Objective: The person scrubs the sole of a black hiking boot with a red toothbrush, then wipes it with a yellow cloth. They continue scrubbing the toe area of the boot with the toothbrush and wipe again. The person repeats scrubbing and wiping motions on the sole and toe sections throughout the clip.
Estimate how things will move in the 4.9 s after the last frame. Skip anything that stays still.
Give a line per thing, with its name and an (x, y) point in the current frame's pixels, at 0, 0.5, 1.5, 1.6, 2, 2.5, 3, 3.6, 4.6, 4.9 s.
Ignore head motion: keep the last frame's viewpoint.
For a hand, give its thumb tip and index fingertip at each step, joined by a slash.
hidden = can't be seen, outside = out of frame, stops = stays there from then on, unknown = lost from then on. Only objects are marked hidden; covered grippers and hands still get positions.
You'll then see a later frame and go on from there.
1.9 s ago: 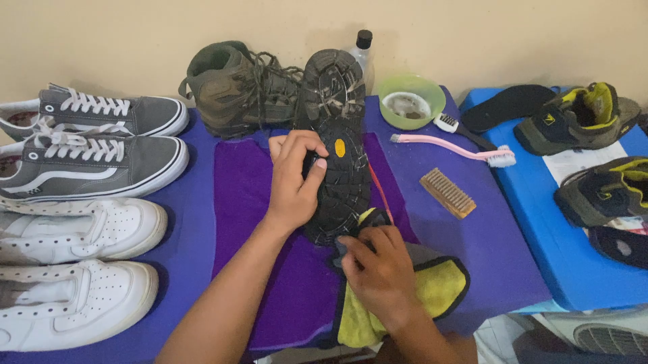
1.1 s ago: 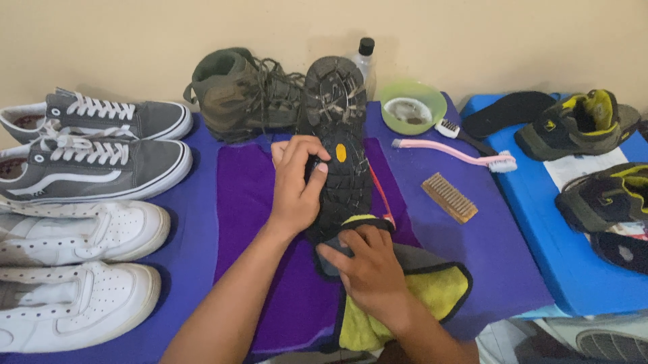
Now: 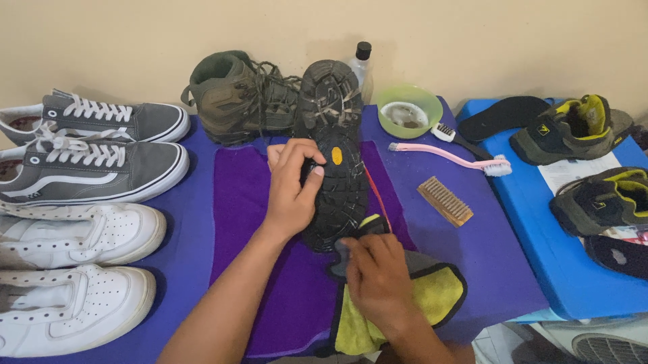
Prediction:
yellow and grey cloth: (399, 290) (398, 289) (394, 289) (391, 292) (377, 254) (375, 258) (375, 257) (378, 251) (377, 250) (386, 240)
right hand: (352, 253)/(341, 240) (358, 243)/(344, 232) (360, 220)/(357, 207) (363, 217)/(359, 207) (379, 164)/(380, 144) (360, 184)/(360, 175) (365, 183)/(365, 161) (385, 173)/(381, 160) (399, 165)/(390, 155) (445, 173)/(437, 159)

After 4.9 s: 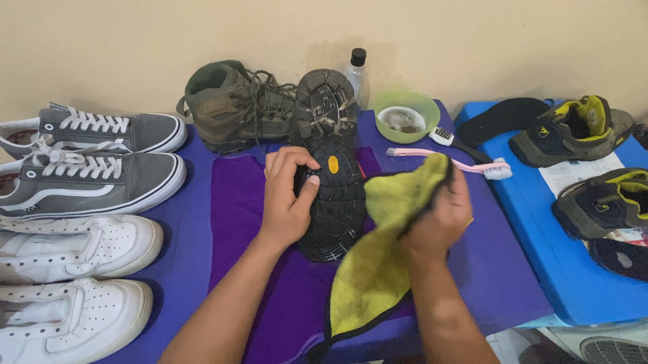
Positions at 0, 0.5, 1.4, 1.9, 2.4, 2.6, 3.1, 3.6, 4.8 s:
yellow and grey cloth: (383, 248) (408, 305) stops
right hand: (441, 179)/(433, 165) (356, 249)/(352, 236) (362, 257)/(356, 248) (346, 260)/(343, 255) (366, 258)/(361, 252) (350, 259)/(345, 256) (341, 269)/(334, 265) (338, 272)/(331, 267) (337, 267)/(326, 265)

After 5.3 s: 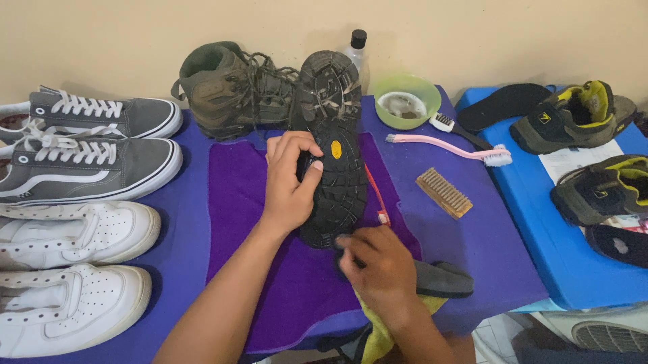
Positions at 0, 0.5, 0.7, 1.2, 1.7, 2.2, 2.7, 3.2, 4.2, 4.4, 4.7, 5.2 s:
yellow and grey cloth: (407, 293) (407, 292) (408, 292) (441, 270) (419, 269) stops
red toothbrush: (376, 190) (376, 190) (376, 190) (376, 190) (373, 182) (472, 115) (434, 118) (443, 112) (379, 180) (387, 174) (388, 174) (391, 178)
right hand: (345, 248)/(337, 242) (344, 249)/(334, 243) (375, 250)/(365, 245) (492, 209)/(486, 192) (374, 175)/(382, 177) (466, 108)/(473, 110) (441, 115)/(429, 110) (460, 115)/(450, 107) (374, 173)/(377, 180) (385, 161)/(387, 172) (387, 164)/(391, 174) (382, 168)/(391, 182)

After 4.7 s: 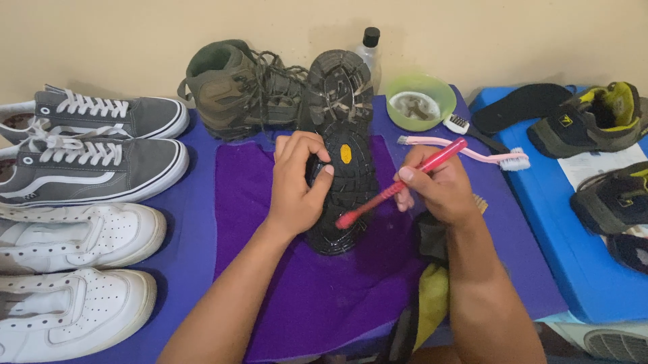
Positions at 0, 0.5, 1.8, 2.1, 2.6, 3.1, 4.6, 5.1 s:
red toothbrush: (401, 183) (404, 188) (399, 186) (396, 187) (403, 186) (404, 188) (447, 141) (404, 162)
right hand: (399, 170)/(402, 181) (394, 174)/(402, 189) (390, 173)/(395, 186) (386, 176)/(391, 187) (396, 173)/(398, 186) (393, 175)/(395, 188) (460, 130)/(455, 132) (391, 164)/(385, 156)

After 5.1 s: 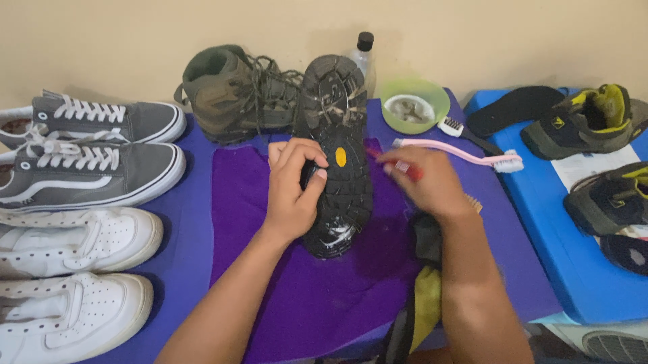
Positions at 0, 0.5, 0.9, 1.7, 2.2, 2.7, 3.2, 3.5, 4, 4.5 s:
yellow and grey cloth: (427, 284) (427, 284) (430, 290) (454, 327) (380, 314) (385, 318) (389, 322) (387, 318) stops
red toothbrush: (397, 165) (378, 197) stops
left hand: (323, 170)/(323, 170) (322, 170)/(322, 169) (319, 173)/(319, 169) (322, 174)/(322, 168) (319, 172)/(335, 180) (320, 176)/(341, 192) stops
right hand: (385, 167)/(379, 158) (405, 171)/(392, 149) (406, 245)/(408, 212) outside/(487, 331) (320, 264)/(319, 240) (371, 247)/(373, 229) (349, 252)/(344, 240) (349, 258)/(340, 245) (348, 249)/(346, 227) (346, 247)/(342, 223)

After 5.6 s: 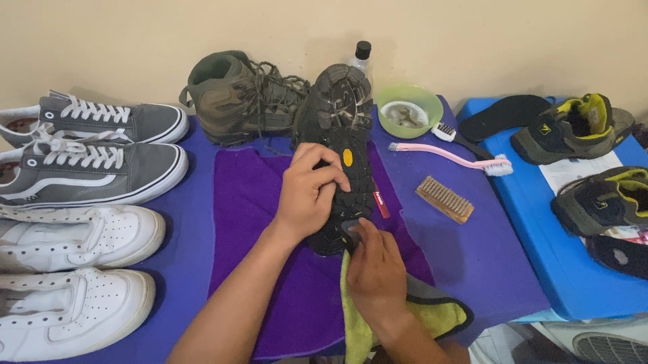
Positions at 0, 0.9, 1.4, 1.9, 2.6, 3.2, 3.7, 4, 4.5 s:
right hand: (362, 241)/(360, 220) (346, 254)/(334, 240) (337, 253)/(341, 225) (377, 247)/(381, 230) (357, 256)/(349, 237) (345, 243)/(345, 222) (366, 245)/(371, 222) (351, 244)/(349, 222) (351, 251)/(338, 245)

